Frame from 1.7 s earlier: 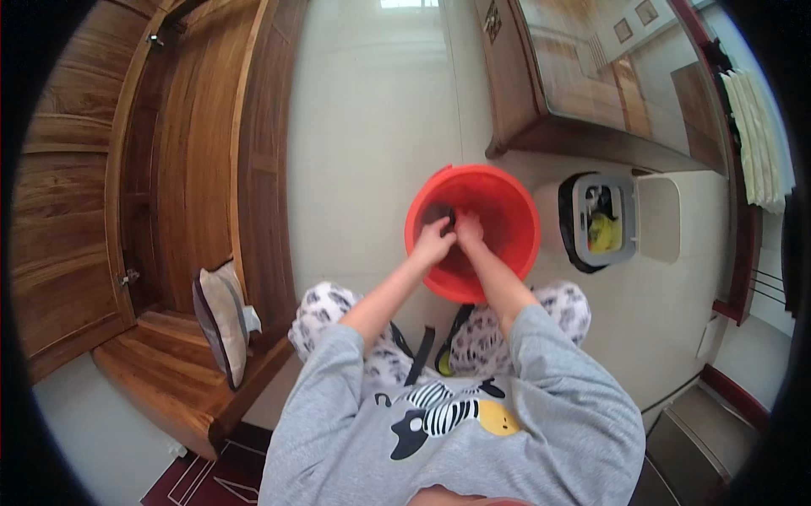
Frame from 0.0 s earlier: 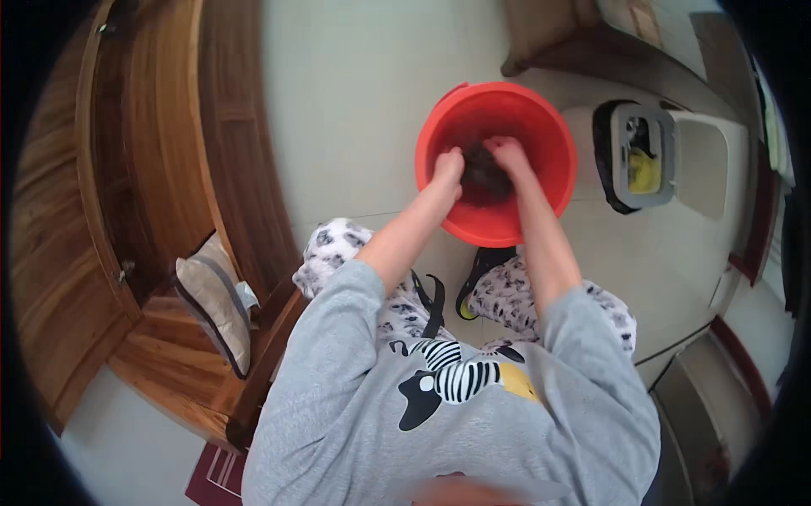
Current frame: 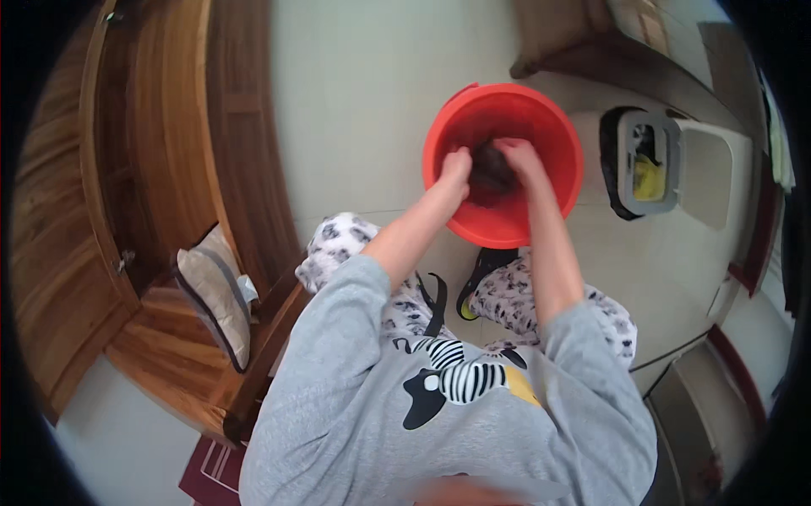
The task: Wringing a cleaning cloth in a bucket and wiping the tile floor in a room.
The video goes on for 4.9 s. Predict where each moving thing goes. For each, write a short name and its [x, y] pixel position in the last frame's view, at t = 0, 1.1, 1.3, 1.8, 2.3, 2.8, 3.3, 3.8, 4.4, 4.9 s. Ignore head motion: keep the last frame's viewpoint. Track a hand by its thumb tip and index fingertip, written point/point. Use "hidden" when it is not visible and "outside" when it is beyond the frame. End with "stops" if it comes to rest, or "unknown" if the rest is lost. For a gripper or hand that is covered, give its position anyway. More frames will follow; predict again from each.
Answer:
gray cleaning cloth: [489, 168] [479, 141] [511, 149] [457, 139] [496, 160] [504, 154] [497, 149] [485, 155] hidden hidden
left hand: [469, 146]/[472, 150] [454, 143]/[446, 135] [455, 138]/[457, 138] [461, 141]/[456, 146] [467, 134]/[482, 147] [496, 128]/[509, 145] [513, 139]/[511, 144] [513, 161]/[505, 170] [496, 169]/[491, 169] [494, 173]/[489, 175]
right hand: [501, 143]/[500, 145] [495, 133]/[493, 142] [536, 134]/[526, 143] [462, 138]/[463, 131] [507, 154]/[500, 146] [505, 125]/[492, 127] [512, 119]/[498, 110] [456, 133]/[463, 148] [466, 116]/[473, 128] [470, 130]/[477, 140]

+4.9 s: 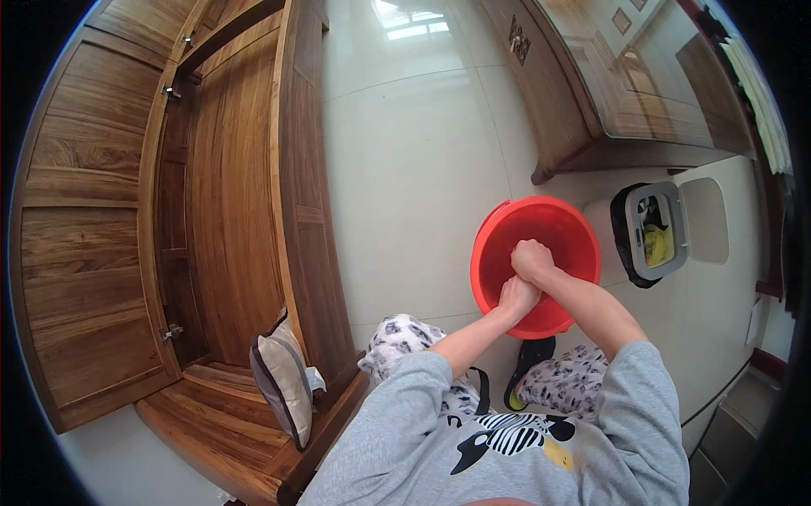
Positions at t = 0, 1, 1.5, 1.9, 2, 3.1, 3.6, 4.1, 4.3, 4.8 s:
gray cleaning cloth: hidden [595, 246] [611, 251] [670, 271] [655, 267] [678, 278] [651, 269] [562, 218] [560, 199] [530, 223]
red plastic bucket: [536, 267] [536, 267] [536, 267] [536, 267] [536, 267] [536, 267] [558, 275] [602, 296] [603, 284] [603, 284]
left hand: [537, 282]/[533, 285] [530, 226]/[534, 233] [520, 215]/[527, 219] [530, 283]/[524, 270] [540, 296]/[536, 291] [491, 239]/[492, 222] [506, 267]/[499, 252] [561, 320]/[547, 305] [530, 309]/[527, 296] [328, 215]/[331, 212]
right hand: [514, 249]/[520, 257] [604, 225]/[596, 233] [635, 217]/[627, 223] [703, 252]/[691, 249] [706, 253]/[694, 250] [703, 249]/[690, 244] [677, 236]/[663, 236] [591, 175]/[575, 171] [570, 187]/[561, 178] [513, 225]/[516, 220]

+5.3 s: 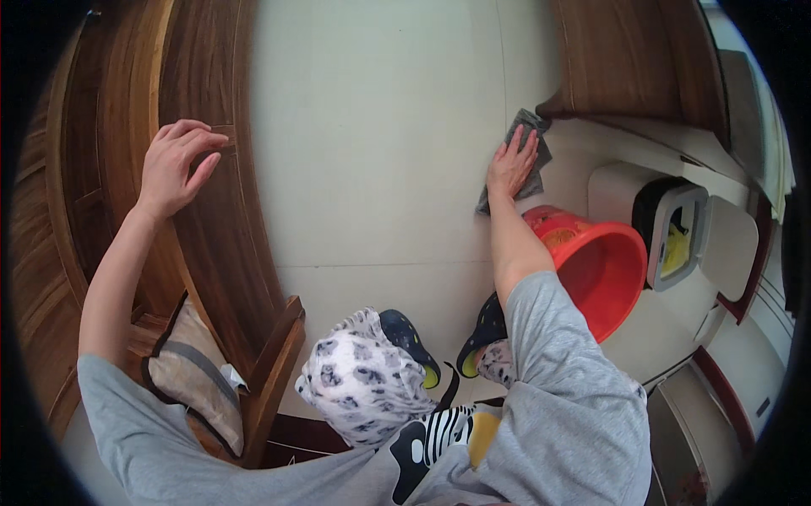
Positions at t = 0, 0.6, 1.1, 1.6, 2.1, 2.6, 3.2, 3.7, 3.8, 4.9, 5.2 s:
gray cleaning cloth: [518, 161] [433, 54] [454, 176] [411, 211] [297, 243] [360, 280] [415, 248] [437, 254] [440, 255] [528, 32] [555, 23]
left hand: [214, 153]/[217, 140] [195, 203]/[210, 186] [180, 180]/[198, 171] [189, 179]/[200, 170] [186, 166]/[198, 160] [193, 154]/[203, 151] [193, 148]/[201, 144] [189, 155]/[198, 148] [188, 158]/[197, 152] [138, 383]/[135, 385] [202, 484]/[202, 490]
right hand: [501, 140]/[520, 122] [412, 41]/[417, 19] [469, 196]/[431, 196] [404, 226]/[383, 201] [280, 254]/[264, 248] [368, 303]/[359, 307] [422, 288]/[426, 286] [416, 257]/[467, 258] [417, 253]/[472, 255] outside outside

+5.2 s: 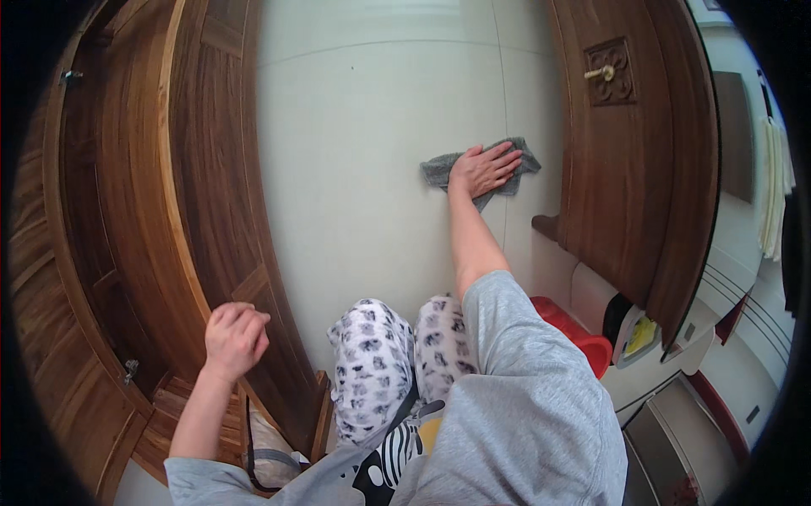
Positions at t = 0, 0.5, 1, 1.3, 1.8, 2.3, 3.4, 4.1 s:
gray cleaning cloth: [484, 170] [521, 151] [439, 86] [417, 104] [309, 149] [314, 269] [316, 307] [383, 152]
left hand: [259, 328]/[265, 319] [265, 377]/[268, 362] [267, 382]/[268, 362] [257, 362]/[264, 343] [263, 356]/[267, 341] [266, 342]/[273, 330] [269, 341]/[274, 325] [267, 308]/[280, 286]
right hand: [482, 145]/[514, 143] [530, 128]/[554, 139] [421, 69]/[426, 45] [394, 95]/[406, 75] [276, 160]/[270, 146] [274, 292]/[268, 290] [313, 320]/[300, 306] [401, 161]/[371, 146]

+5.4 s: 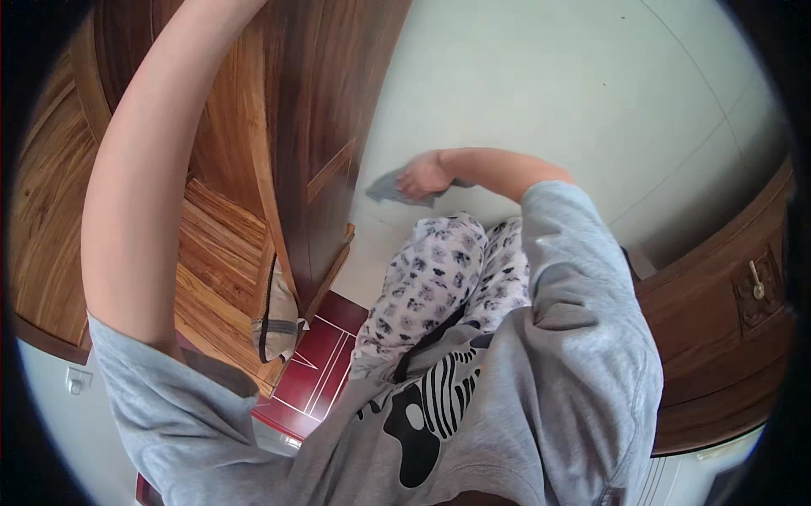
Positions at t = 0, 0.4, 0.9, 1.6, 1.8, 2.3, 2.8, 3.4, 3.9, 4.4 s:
gray cleaning cloth: [411, 185] [436, 21] [386, 181] outside hidden outside [555, 100] [560, 76] outside hidden
right hand: [424, 190]/[413, 194] [422, 16]/outside [386, 177]/[368, 181] unknown

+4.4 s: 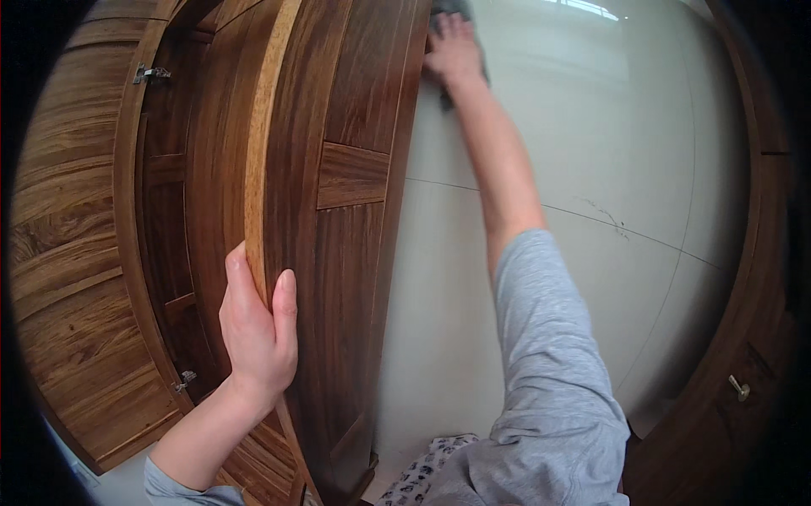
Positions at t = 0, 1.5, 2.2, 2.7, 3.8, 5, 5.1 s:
gray cleaning cloth: [452, 44] [618, 284] [588, 358] [584, 362] [665, 279] [664, 284] [668, 286]
left hand: [279, 273]/[262, 239] [288, 210]/[263, 188] [297, 204]/[271, 182] [289, 233]/[262, 209] [300, 279]/[280, 255] [442, 129]/[404, 118] [443, 109]/[403, 111]
right hand: [427, 49]/[432, 23] [600, 263]/[638, 262] [585, 384]/[577, 363] [594, 360]/[606, 387] [677, 256]/[699, 269] [678, 265]/[701, 273] [680, 267]/[702, 275]

